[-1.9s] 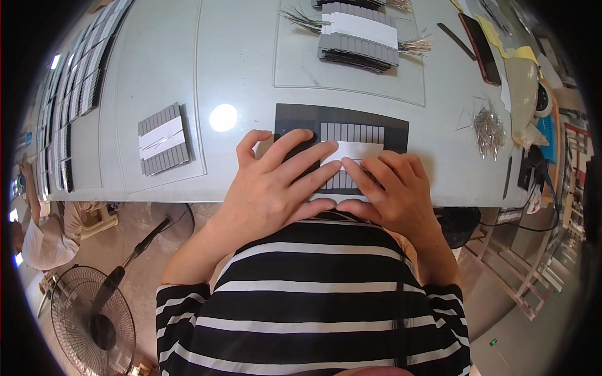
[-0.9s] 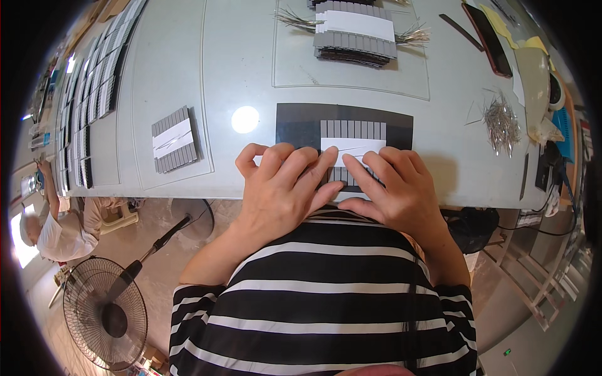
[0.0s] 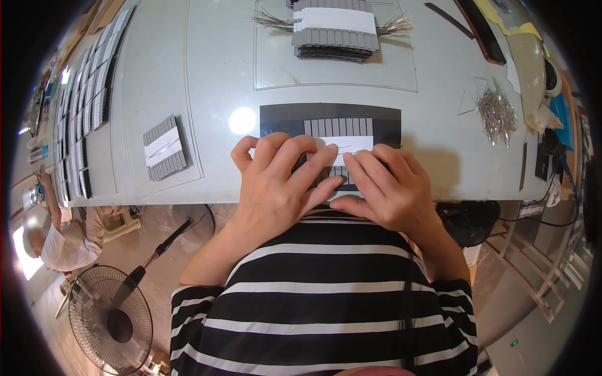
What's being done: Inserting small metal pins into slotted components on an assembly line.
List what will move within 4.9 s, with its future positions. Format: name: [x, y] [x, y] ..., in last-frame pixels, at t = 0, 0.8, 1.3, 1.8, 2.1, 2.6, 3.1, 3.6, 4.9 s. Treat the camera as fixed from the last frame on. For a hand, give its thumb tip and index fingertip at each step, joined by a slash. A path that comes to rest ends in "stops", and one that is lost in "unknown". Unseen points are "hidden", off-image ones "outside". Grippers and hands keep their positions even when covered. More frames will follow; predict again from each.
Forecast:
gray slotted card with white band and wires: [339, 150] [336, 151] [336, 150] [336, 150] [338, 149] [337, 149] [326, 147] [319, 141] [346, 147]
left hand: [333, 181]/[333, 150] [327, 176]/[335, 154] [327, 174]/[335, 153] [336, 189]/[339, 154] [336, 189]/[336, 152] [328, 184]/[337, 151] [313, 179]/[323, 150] [306, 172]/[318, 143] [337, 182]/[346, 148]
right hand: [339, 199]/[353, 160] [335, 203]/[342, 166] [341, 203]/[350, 163] [340, 201]/[351, 163] [341, 200]/[352, 165] [339, 200]/[353, 165] [561, 125]/[562, 120] [554, 109]/[551, 113] [393, 143]/[394, 138]

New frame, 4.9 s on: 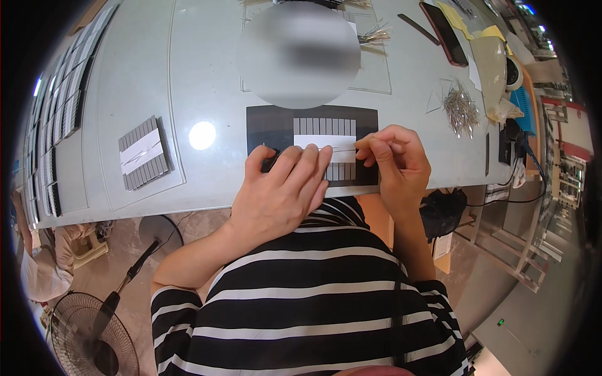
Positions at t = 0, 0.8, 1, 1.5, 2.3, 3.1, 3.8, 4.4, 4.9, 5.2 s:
gray slotted card with white band and wires: [325, 149] [324, 150] [325, 150] [325, 150] [324, 149] [327, 149] [326, 147] [176, 176] [139, 156] [136, 146]
right hand: [371, 142]/[371, 137] [350, 148]/[363, 132] [361, 151]/[368, 144] [343, 152]/[346, 148] [342, 143]/[370, 109] [334, 151]/[351, 114] [381, 151]/[393, 130] [386, 150]/[394, 127] [383, 148]/[392, 127] [377, 151]/[388, 130]

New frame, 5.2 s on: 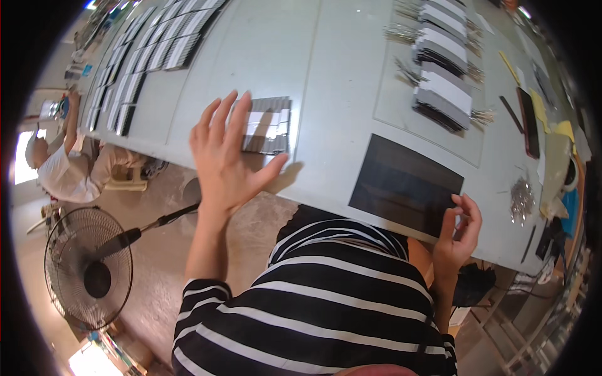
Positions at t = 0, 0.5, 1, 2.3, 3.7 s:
gray slotted card with white band and wires: [445, 91] [445, 91] [445, 91] [434, 109] [430, 117]
left hand: [281, 152]/[253, 97] [262, 137]/[239, 86] [404, 82]/[410, 74] [383, 101]/[383, 100] [386, 103]/[382, 101]
right hand: [447, 209]/[461, 195] [439, 212]/[454, 196] [483, 127]/[489, 112] [472, 118]/[476, 117] [465, 142]/[469, 137]

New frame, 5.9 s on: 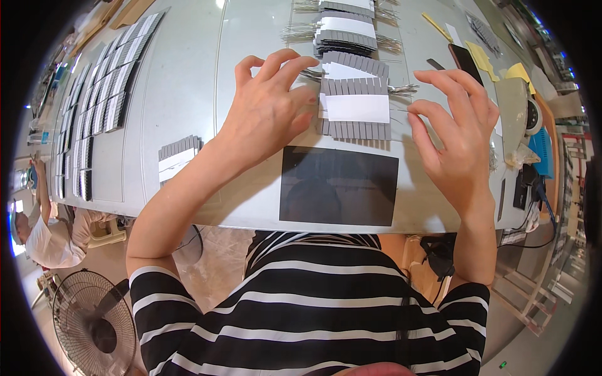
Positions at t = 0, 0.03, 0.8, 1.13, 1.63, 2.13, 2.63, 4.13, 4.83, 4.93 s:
gray slotted card with white band and wires: [357, 108] [357, 108] [347, 181] [344, 188] stops
left hand: [302, 109]/[299, 105] [303, 110]/[300, 105] [287, 182]/[285, 182] [299, 211]/[302, 193] [328, 231]/[329, 192] [330, 231]/[331, 192] [332, 231]/[337, 185] [312, 215]/[305, 188] [328, 208]/[329, 185] [332, 207]/[334, 183]
right hand: [420, 117]/[421, 112] [420, 118]/[422, 113] [405, 188]/[404, 182] [393, 196]/[407, 182] [358, 217]/[378, 188] [358, 220]/[379, 189] [347, 224]/[368, 190] [337, 222]/[347, 193] stops

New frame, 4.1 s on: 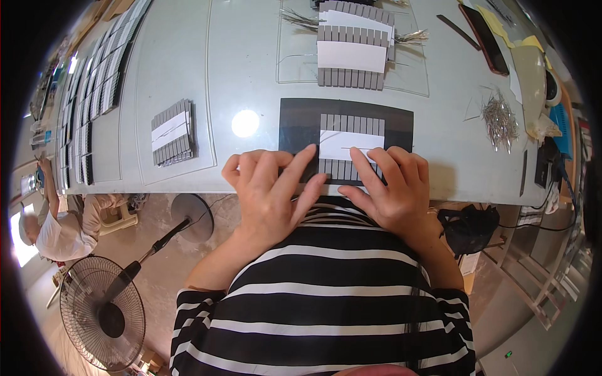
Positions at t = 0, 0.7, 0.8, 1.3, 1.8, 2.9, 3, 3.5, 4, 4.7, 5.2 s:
gray slotted card with white band and wires: [351, 147] [351, 148] [350, 147] [347, 150] [346, 151] [328, 140] [327, 139] [328, 138] [345, 140] [358, 146] [360, 148]
left hand: [318, 178]/[309, 147] [337, 171]/[336, 144] [341, 170]/[342, 142] [340, 170]/[347, 147] [337, 172]/[347, 152] [312, 161]/[326, 144] [311, 161]/[324, 142] [311, 160]/[325, 142] [333, 163]/[345, 142] [349, 171]/[358, 148] unknown
right hand: [347, 187]/[357, 154] [347, 188]/[357, 157] [346, 188]/[357, 157] [345, 188]/[359, 157] [346, 189]/[364, 158] [549, 120]/[547, 119] [545, 115]/[544, 117] [548, 126]/[546, 134] [539, 138]/[538, 137] [389, 148]/[392, 138] [392, 149]/[394, 140]

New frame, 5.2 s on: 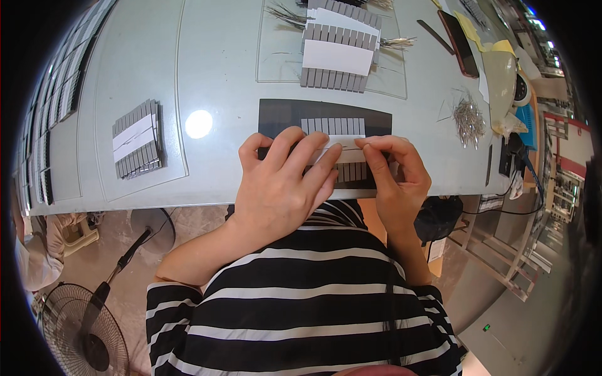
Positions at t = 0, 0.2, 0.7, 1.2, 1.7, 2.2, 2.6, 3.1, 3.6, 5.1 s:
gray slotted card with white band and wires: [334, 149] [333, 148] [331, 149] [329, 150] [330, 150] [329, 152] [326, 155] [326, 161] [328, 160] [150, 132]
right hand: [368, 149]/[371, 141] [368, 149]/[373, 138] [363, 154]/[365, 145] [350, 157]/[349, 148] [347, 156]/[351, 138] [355, 133]/[380, 99] [384, 173]/[381, 161] [355, 199]/[348, 157] [455, 124]/[440, 111] [439, 121]/[434, 109]

